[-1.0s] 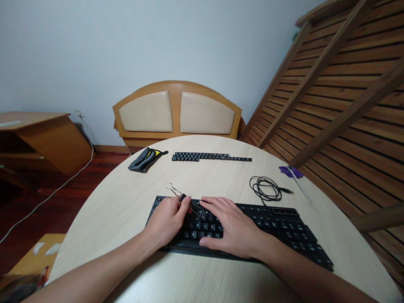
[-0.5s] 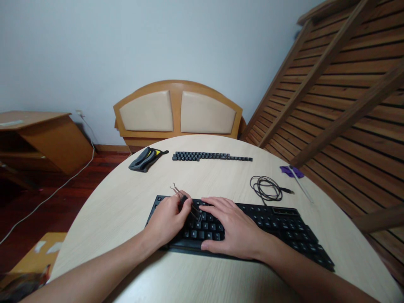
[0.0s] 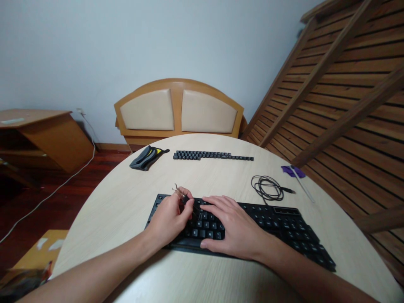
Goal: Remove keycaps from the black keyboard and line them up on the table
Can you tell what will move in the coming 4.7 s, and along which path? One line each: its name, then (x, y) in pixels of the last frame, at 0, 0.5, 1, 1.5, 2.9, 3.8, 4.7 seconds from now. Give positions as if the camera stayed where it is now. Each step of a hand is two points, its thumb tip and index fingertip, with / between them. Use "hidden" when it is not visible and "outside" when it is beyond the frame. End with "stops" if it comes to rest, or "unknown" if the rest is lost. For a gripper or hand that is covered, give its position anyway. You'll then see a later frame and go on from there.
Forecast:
black keycap: hidden hidden (198, 218) (201, 216) (204, 209) (203, 156) (203, 158)
left hand: (193, 199)/(192, 200) (193, 199)/(191, 200) (196, 202)/(192, 201) (197, 204)/(198, 206) (191, 192)/(191, 197) (191, 193)/(192, 199) (192, 195)/(193, 201)
right hand: (203, 248)/(200, 208) (203, 236)/(200, 209) (207, 225)/(203, 214) (207, 220)/(203, 215) (208, 213)/(203, 210) (204, 156)/(204, 155) (204, 160)/(202, 157)

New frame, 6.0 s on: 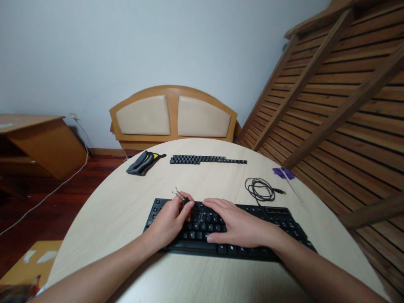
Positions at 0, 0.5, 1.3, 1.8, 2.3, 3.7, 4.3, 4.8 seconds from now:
wire keycap puller with black handle: (186, 200) (194, 191) (189, 202) (194, 206) (193, 201) (191, 199) (187, 194) (188, 195)
black keycap: hidden hidden (201, 218) (203, 219) (203, 215) (204, 213) (209, 210) (210, 164)
left hand: (192, 202)/(194, 205) (200, 193)/(200, 195) (198, 201)/(198, 206) (203, 208)/(203, 210) (199, 201)/(202, 206) (197, 197)/(200, 205) (195, 192)/(195, 198) (196, 192)/(196, 200)
right hand: (210, 241)/(202, 204) (207, 240)/(200, 206) (209, 226)/(205, 215) (209, 223)/(205, 216) (211, 221)/(205, 217) (210, 221)/(203, 217) (212, 213)/(207, 210) (212, 166)/(211, 165)

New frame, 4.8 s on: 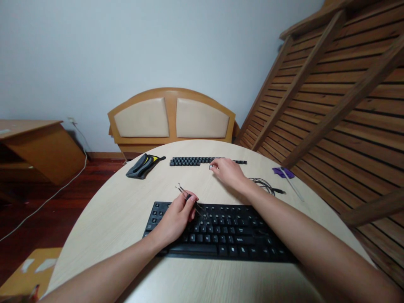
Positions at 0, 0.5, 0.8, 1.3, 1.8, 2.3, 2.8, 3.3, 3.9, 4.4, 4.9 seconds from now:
wire keycap puller with black handle: (188, 198) (188, 198) (188, 198) (189, 197) (189, 197) (189, 198) (189, 198) (190, 199) (194, 204) (194, 202) (191, 201)
black keycap: (210, 166) (202, 164) stops
left hand: (197, 194)/(197, 202) (197, 195)/(197, 203) (196, 195)/(197, 202) (197, 195)/(197, 203) (197, 195)/(198, 203) (198, 196)/(198, 203) (198, 197)/(198, 203) (199, 198)/(199, 203) (200, 202)/(203, 207) (200, 202)/(203, 208) (198, 200)/(200, 206)
right hand: (212, 167)/(211, 167) (204, 166)/(204, 165) (204, 165)/(203, 163) (203, 165)/(202, 163) (203, 165)/(201, 162) (204, 168)/(203, 160) (218, 199)/(212, 185) (218, 241)/(211, 205) (214, 242)/(209, 207) (214, 236)/(209, 207) (213, 234)/(209, 207)

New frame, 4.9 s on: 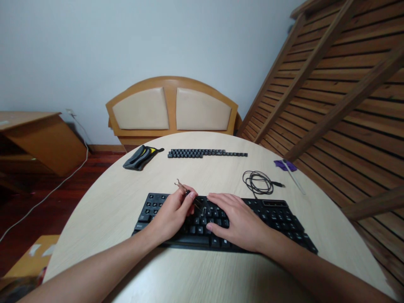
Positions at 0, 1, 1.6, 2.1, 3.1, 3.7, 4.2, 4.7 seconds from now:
left hand: (195, 192)/(197, 197) (201, 198)/(202, 203) (200, 197)/(203, 202) (197, 193)/(202, 199) (198, 194)/(202, 199) (199, 198)/(201, 203) (198, 199)/(192, 213) (197, 195)/(191, 212)
right hand: (209, 225)/(207, 199) (211, 219)/(207, 211) (211, 219)/(205, 211) (212, 215)/(206, 213) stops

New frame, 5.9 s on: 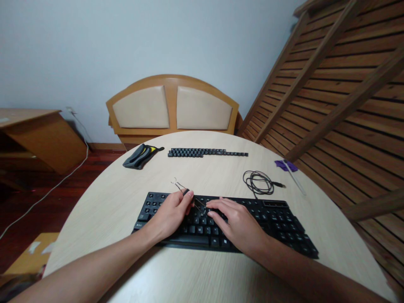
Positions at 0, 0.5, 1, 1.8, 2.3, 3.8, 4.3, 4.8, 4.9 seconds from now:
black keycap: (207, 210) (211, 200) (211, 155) (205, 155) stops
right hand: (211, 211)/(205, 208) (214, 202)/(211, 200) (213, 157)/(212, 156) (206, 156)/(206, 154) (207, 156)/(204, 154) (206, 156)/(204, 154) (206, 157)/(204, 153) (210, 171)/(205, 163) (212, 181)/(209, 174)

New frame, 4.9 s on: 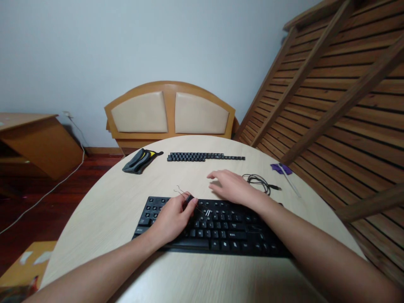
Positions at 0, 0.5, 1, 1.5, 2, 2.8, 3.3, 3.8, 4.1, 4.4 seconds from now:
black keyboard: (221, 226) (219, 226) (213, 229) stops
black keycap: hidden hidden hidden (203, 219) (205, 215) (206, 216) (207, 215) (211, 202) (212, 163) (209, 151)
left hand: (197, 198)/(192, 212) (197, 200)/(197, 203) (197, 204)/(197, 207) (203, 206)/(203, 208) (199, 200)/(203, 205) (197, 198)/(201, 204) (193, 191)/(195, 199) (196, 191)/(197, 200) stops
right hand: (211, 185)/(208, 178) (221, 255)/(208, 204) (210, 258)/(203, 208) (208, 248)/(203, 210) (210, 225)/(206, 218) (210, 220)/(206, 219) (211, 216)/(206, 213) (214, 204)/(211, 202) (215, 164)/(213, 163) (210, 151)/(210, 150)

